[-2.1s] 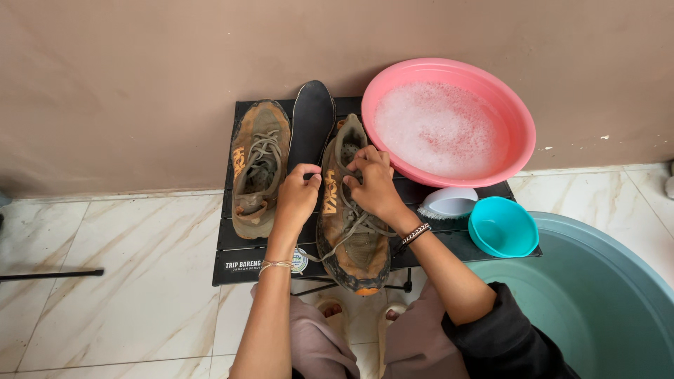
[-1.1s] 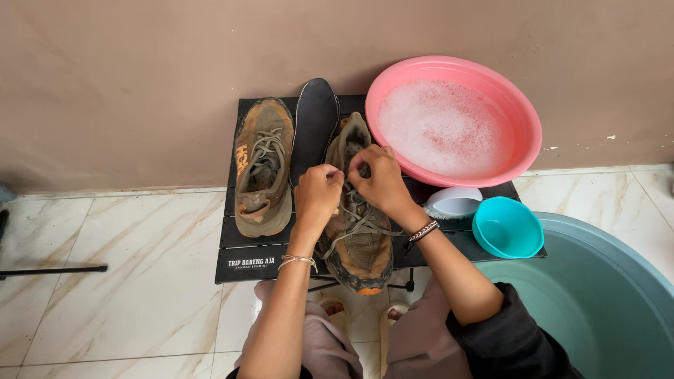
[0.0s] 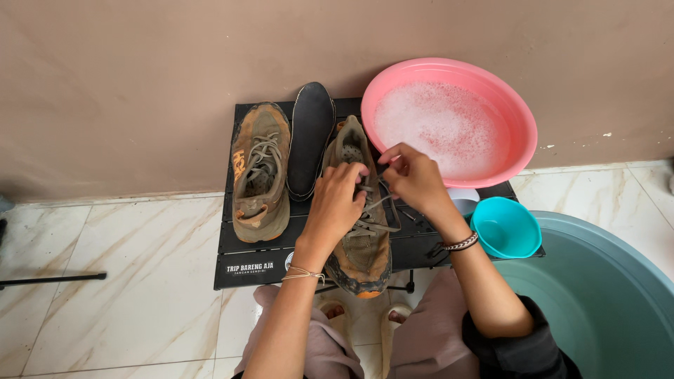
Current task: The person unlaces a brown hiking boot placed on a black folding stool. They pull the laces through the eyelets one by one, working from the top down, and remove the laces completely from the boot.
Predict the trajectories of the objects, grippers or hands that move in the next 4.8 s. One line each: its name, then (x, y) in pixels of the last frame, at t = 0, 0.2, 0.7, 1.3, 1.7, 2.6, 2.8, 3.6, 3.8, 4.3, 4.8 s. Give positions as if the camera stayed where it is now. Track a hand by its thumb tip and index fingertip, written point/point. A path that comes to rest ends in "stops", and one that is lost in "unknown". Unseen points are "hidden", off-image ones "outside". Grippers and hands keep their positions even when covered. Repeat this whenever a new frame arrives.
olive-brown shoelace: (371, 211) (373, 210) (377, 200) (361, 220) (363, 206) (363, 211) (358, 212) (359, 213) stops
left hand: (362, 192)/(366, 173) (358, 192)/(356, 189) (346, 181)/(359, 174) (345, 173)/(348, 174) (344, 173)/(347, 176) (345, 177)/(349, 175) (344, 178)/(347, 174) (347, 179)/(351, 173) (345, 179)/(350, 173) (348, 180)/(344, 167) (350, 177)/(347, 184)
right hand: (389, 174)/(381, 163) (391, 180)/(383, 175) (414, 147)/(420, 127) (362, 189)/(360, 184) (377, 178)/(373, 169) (376, 176)/(366, 165) (355, 185)/(355, 182) (357, 184)/(360, 179) (368, 177)/(375, 179) (373, 183)/(361, 155) (359, 180)/(360, 180)

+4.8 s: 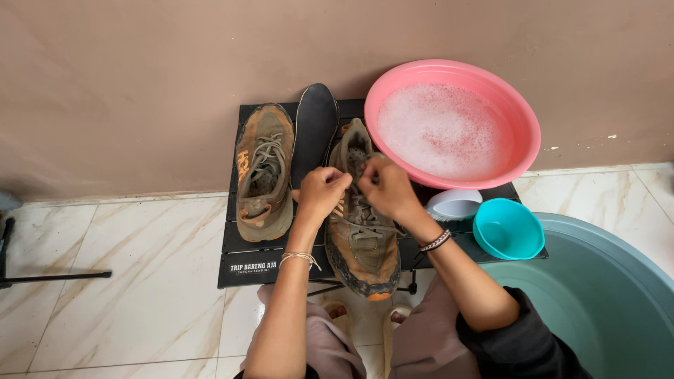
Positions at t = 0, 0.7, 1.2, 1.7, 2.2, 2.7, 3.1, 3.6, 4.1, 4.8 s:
left hand: (353, 177)/(350, 184) (353, 182)/(346, 184) (361, 193)/(359, 190) (359, 189)/(361, 189) (363, 182)/(360, 191) (360, 187)/(366, 185) (327, 167)/(334, 177) (368, 194)/(367, 198) (330, 165)/(335, 166) (361, 191)/(363, 187)
right hand: (362, 181)/(363, 181) (403, 169)/(412, 177) (377, 176)/(376, 168) (375, 182)/(385, 189) (375, 179)/(386, 191) (377, 182)/(382, 192) (380, 179)/(383, 193) (375, 181)/(380, 197) (370, 181)/(379, 200) (368, 182)/(376, 195)

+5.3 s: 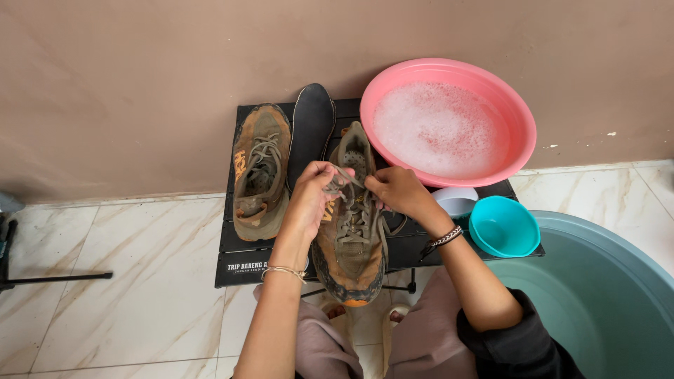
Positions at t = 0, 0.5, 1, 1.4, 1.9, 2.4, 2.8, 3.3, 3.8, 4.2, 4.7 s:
olive-brown shoelace: (353, 210) (361, 220) (355, 219) (362, 222) (368, 221) (367, 214) stops
left hand: (333, 166)/(337, 170) (359, 196)/(360, 192) (366, 186)/(358, 196) (367, 185)/(348, 197) (362, 187)/(353, 184) (356, 191)/(358, 189) (359, 193)/(359, 191) (361, 186)/(364, 190) (351, 189)/(364, 183) (360, 191)/(363, 187) (355, 188)/(364, 187)
right hand: (364, 182)/(373, 199) (362, 178)/(372, 190) (365, 182)/(370, 193) (368, 183)/(372, 194) (369, 183)/(372, 192) (385, 198)/(375, 195) (378, 195)/(374, 190) stops

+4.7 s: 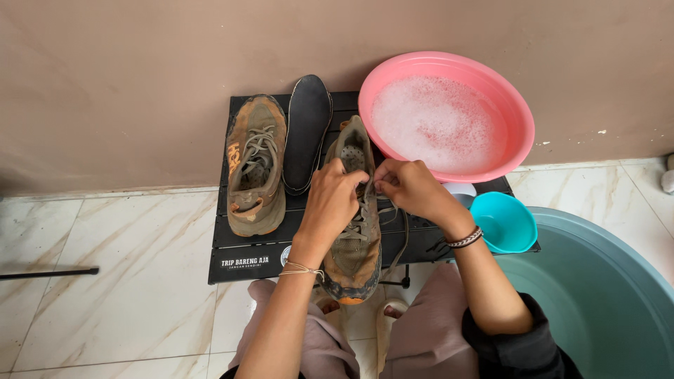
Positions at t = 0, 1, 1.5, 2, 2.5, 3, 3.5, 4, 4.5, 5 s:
olive-brown shoelace: (363, 213) (350, 226) (350, 218) (357, 213) (359, 212) (353, 220) (357, 209) (358, 216) (358, 221) (355, 216)
left hand: (354, 183)/(364, 182) (346, 175)/(336, 187) (347, 183)/(335, 189) (343, 185)/(338, 188) (339, 182)/(335, 188) (342, 185)/(339, 192) stops
right hand: (381, 187)/(377, 183) (355, 215)/(359, 195) (354, 201)/(354, 200) (364, 198)/(373, 191) (378, 193)/(377, 193) (357, 201)/(355, 198) (389, 184)/(381, 158) (371, 204)/(370, 203) (357, 199)/(357, 194) (373, 194)/(361, 173)

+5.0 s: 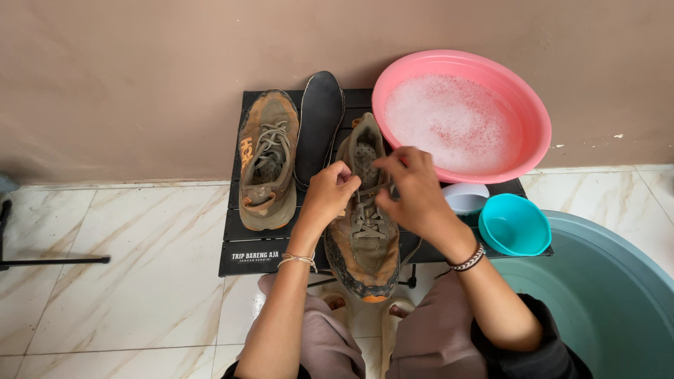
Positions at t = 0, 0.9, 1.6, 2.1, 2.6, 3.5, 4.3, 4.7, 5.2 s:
olive-brown shoelace: (368, 214) (381, 210) (378, 218) (371, 220) (372, 220) (376, 212) (368, 221) (370, 230) (373, 227)
left hand: (356, 182)/(353, 187) (353, 181)/(350, 187) (371, 207)/(371, 198) (373, 195)/(376, 193) (374, 198)/(370, 201) (367, 177)/(370, 177) (371, 190)/(374, 196) (274, 139)/(282, 143) (365, 185)/(350, 184)
right hand: (387, 193)/(375, 170) (420, 165)/(424, 175) (379, 189)/(374, 181) (384, 185)/(382, 183) (382, 188)/(382, 184) (386, 185)/(385, 184) (386, 189)/(383, 188) (389, 191)/(387, 189) (380, 198)/(378, 188)

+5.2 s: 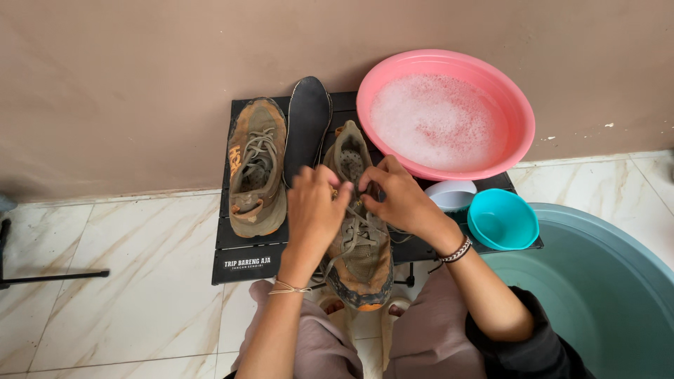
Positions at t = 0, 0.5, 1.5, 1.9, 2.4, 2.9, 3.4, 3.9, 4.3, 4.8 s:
olive-brown shoelace: (359, 228) (356, 229) (360, 228) (362, 216) (360, 221) (353, 231) (362, 220) (370, 210) (356, 229) (357, 222)
left hand: (350, 187)/(335, 187) (345, 207)/(334, 200) (341, 205)/(337, 205) (340, 195)/(336, 197) (337, 200)/(333, 202) (342, 203)/(335, 205) (337, 200)/(328, 202) (341, 201)/(334, 204) stops
right hand: (364, 200)/(362, 190) (367, 204)/(362, 203) (356, 223)/(363, 221) (358, 204)/(362, 201) (347, 206)/(351, 207) (352, 219)/(353, 217) (369, 187)/(362, 194) (401, 166)/(402, 173) (358, 218)/(353, 210) (368, 202)/(351, 186)

